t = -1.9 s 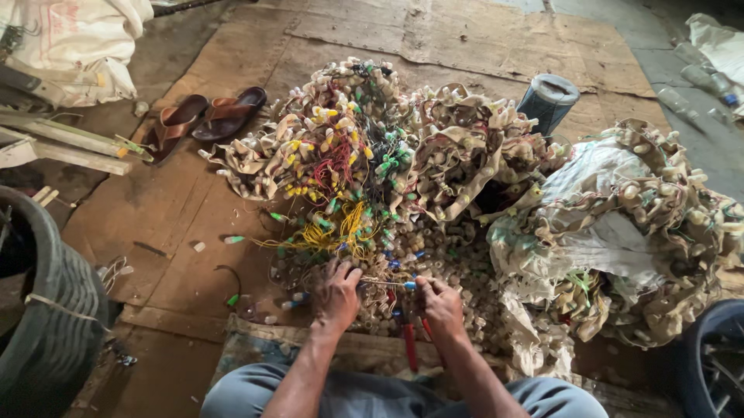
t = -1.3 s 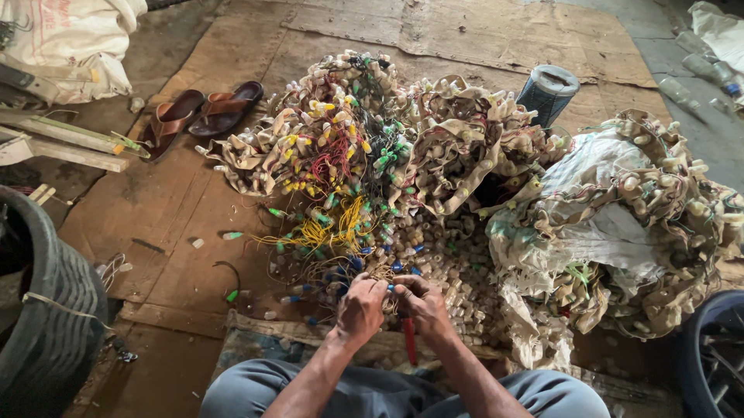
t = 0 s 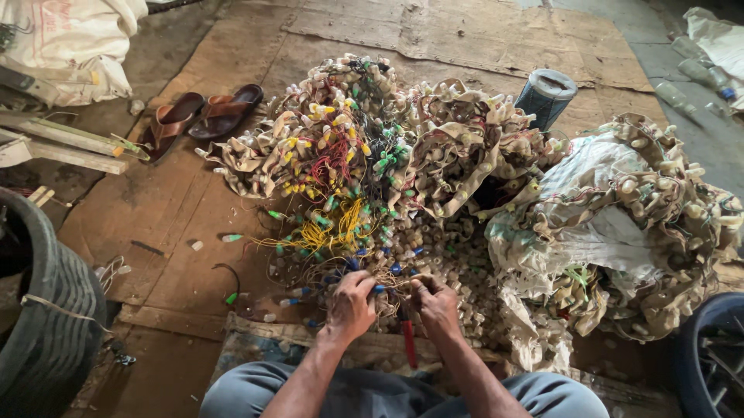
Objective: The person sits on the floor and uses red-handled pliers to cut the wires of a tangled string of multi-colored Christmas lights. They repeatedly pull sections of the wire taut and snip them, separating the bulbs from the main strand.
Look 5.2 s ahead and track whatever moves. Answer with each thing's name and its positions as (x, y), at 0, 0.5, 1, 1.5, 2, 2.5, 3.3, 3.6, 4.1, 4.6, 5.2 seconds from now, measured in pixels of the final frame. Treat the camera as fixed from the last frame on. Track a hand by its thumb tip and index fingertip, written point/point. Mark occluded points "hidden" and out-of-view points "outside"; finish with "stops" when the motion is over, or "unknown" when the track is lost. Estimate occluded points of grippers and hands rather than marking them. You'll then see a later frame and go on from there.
red-handled pliers: (407, 322) (408, 321) (421, 300) (387, 314) (392, 314) (396, 315) (394, 312) (388, 313) stops
left hand: (372, 294)/(373, 278) (371, 277)/(370, 274) (358, 266)/(360, 266) (354, 265)/(355, 265) (358, 273)/(361, 266) (358, 274)/(361, 267) (358, 272)/(358, 268) (357, 269)/(356, 265) (357, 271)/(358, 265) (358, 274)/(360, 264) (362, 273)/(360, 271)
right hand: (415, 278)/(410, 279) (411, 316)/(417, 314) (420, 314)/(417, 304) (397, 350)/(391, 334) (403, 347)/(398, 331) (411, 337)/(404, 324) (403, 330)/(399, 325) (391, 330)/(385, 327) (391, 328)/(386, 309) (403, 333)/(388, 304) (391, 327)/(384, 318)

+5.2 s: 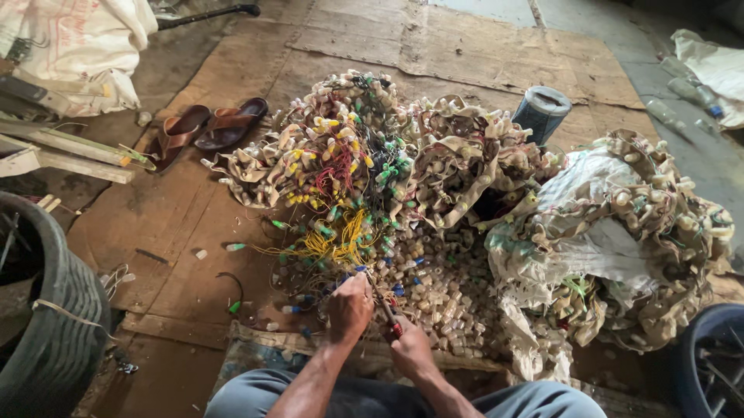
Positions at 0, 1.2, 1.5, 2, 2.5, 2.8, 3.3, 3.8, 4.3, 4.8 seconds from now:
red-handled pliers: (391, 320) (397, 320) (399, 323) (405, 322) (389, 320) (389, 324) (407, 307) (406, 314) (423, 306) (415, 334)
left hand: (366, 281)/(364, 279) (365, 286)/(364, 281) (370, 290)/(370, 284) (366, 287)/(369, 279) (365, 281)/(362, 275) (368, 283)/(367, 282) (347, 280)/(350, 275) (349, 275)/(358, 279) (359, 278)/(344, 265) (327, 287)/(326, 282)
right hand: (394, 334)/(388, 325) (405, 339)/(403, 340) (409, 345)/(406, 340) (417, 343)/(416, 338) (392, 341)/(388, 339) (381, 328)/(380, 332) (394, 312)/(400, 324) (405, 324)/(402, 326) (417, 319)/(424, 329) (405, 310)/(413, 292)

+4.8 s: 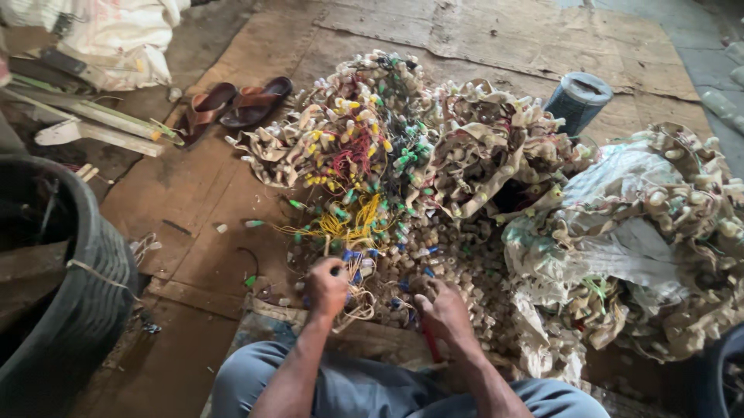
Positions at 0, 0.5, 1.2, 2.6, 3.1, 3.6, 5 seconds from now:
beige wire light string with blue bulbs: (358, 284) (372, 278) (374, 279) (375, 282) (333, 257) (348, 256) (351, 288)
left hand: (343, 267)/(342, 262) (344, 267)/(344, 257) (340, 258)/(336, 253) (374, 272)/(375, 255) (323, 239)/(333, 241) (314, 240)/(336, 239) (395, 294)/(398, 274)
right hand: (418, 297)/(428, 280) (419, 281)/(419, 267) (432, 269)/(425, 277) (402, 299)/(394, 291) (416, 281)/(411, 274) (400, 290)/(405, 267) (406, 290)/(402, 277)

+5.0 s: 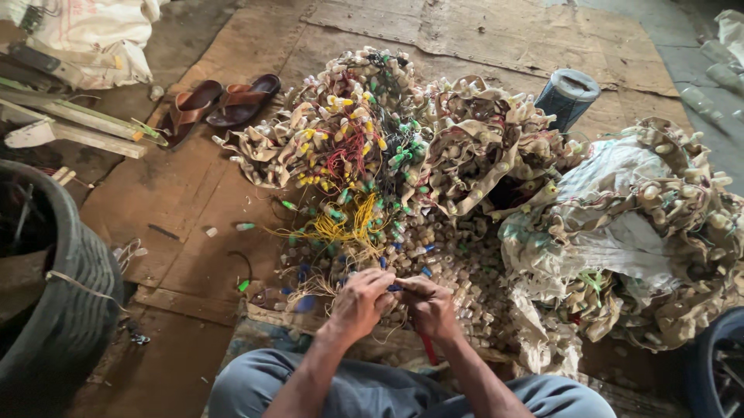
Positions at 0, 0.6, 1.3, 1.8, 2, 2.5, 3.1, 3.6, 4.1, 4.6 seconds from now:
red-handled pliers: (423, 329) (423, 329) (423, 329) (423, 329) (423, 329) (424, 311) (397, 310) stops
left hand: (390, 296)/(392, 276) (394, 289)/(390, 268) (389, 296)/(391, 289) (400, 284)/(399, 277) (396, 280)/(396, 268) (379, 266)/(380, 260) (367, 256)/(373, 254) (370, 257)/(378, 257) stops
right hand: (401, 292)/(396, 279) (412, 284)/(405, 277) (442, 269)/(433, 266) (422, 277)/(417, 268) (422, 280)/(419, 271) (429, 319)/(436, 327) (408, 351)/(396, 328) (407, 348)/(395, 323) (407, 346)/(398, 322) (393, 316)/(395, 328)

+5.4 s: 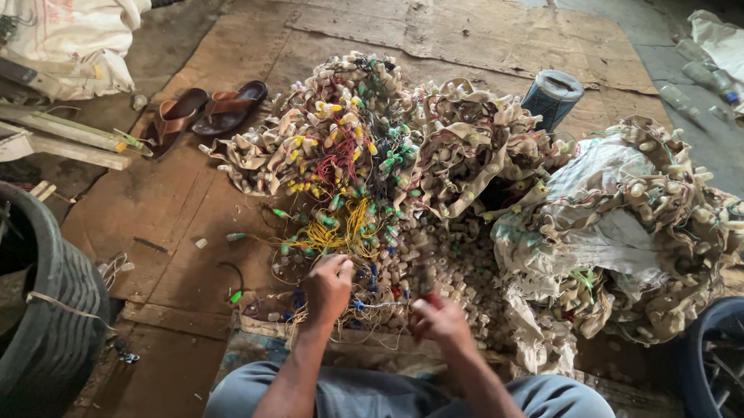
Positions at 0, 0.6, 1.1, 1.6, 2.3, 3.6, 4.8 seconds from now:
red-handled pliers: (425, 293) (424, 294) (411, 299) (412, 310) (399, 323) stops
beige wire light string with blue bulbs: (346, 302) (331, 298) (328, 299) (343, 300) (334, 304) (329, 302) (335, 295)
left hand: (347, 262)/(344, 256) (366, 302)/(364, 289) (368, 281)/(372, 271) (372, 287)/(368, 279) (377, 309)/(380, 304) (377, 307)/(382, 298) (379, 304)/(382, 294)
right hand: (419, 304)/(417, 307) (417, 303)/(417, 306) (403, 311)/(406, 310) (403, 316)/(411, 306) (394, 299)/(389, 295) (399, 303)/(394, 290) (402, 294)/(399, 284)

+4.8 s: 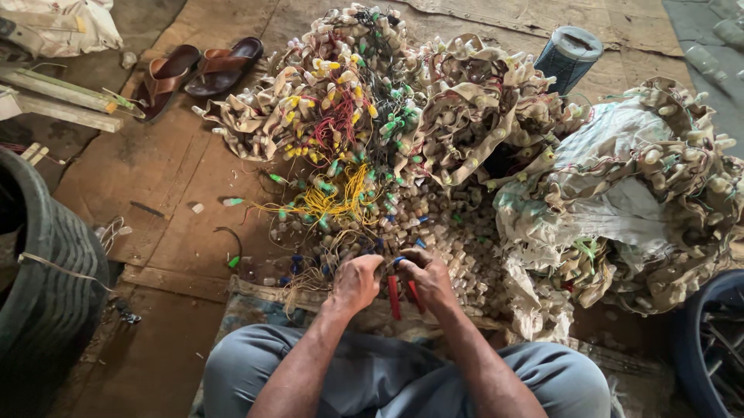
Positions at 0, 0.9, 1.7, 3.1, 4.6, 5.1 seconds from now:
red-handled pliers: (399, 283) (399, 283) (399, 283) (407, 262) (394, 286) (395, 286)
left hand: (377, 272)/(381, 262) (377, 269)/(381, 269) (376, 274)/(380, 268) (363, 244)/(365, 241) (358, 241)/(359, 240) (359, 244)/(359, 245)
right hand: (401, 262)/(398, 253) (398, 267)/(393, 274) (392, 275)/(387, 269) (407, 286)/(403, 275) (405, 313)/(408, 298) (407, 315)/(409, 300)

